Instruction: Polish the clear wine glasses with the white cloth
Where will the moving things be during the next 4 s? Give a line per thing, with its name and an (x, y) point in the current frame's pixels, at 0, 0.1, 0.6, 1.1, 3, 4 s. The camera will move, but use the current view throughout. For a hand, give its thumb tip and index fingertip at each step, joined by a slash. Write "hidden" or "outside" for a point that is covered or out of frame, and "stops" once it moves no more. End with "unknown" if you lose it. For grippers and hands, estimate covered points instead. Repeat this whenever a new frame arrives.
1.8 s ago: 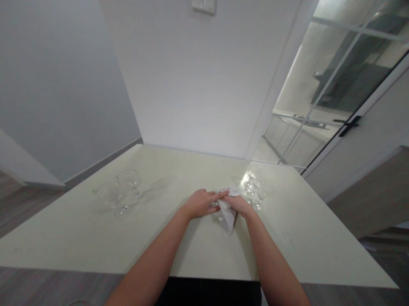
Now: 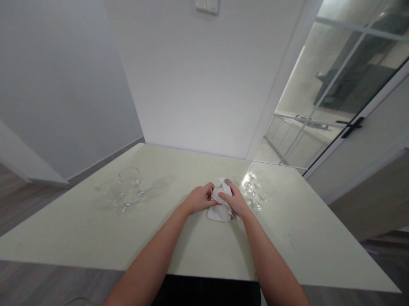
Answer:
left hand: (219, 204)/(215, 195) (219, 203)/(214, 195) (220, 207)/(219, 189) (216, 189)/(212, 186) (206, 177)/(202, 184) (205, 178)/(202, 185)

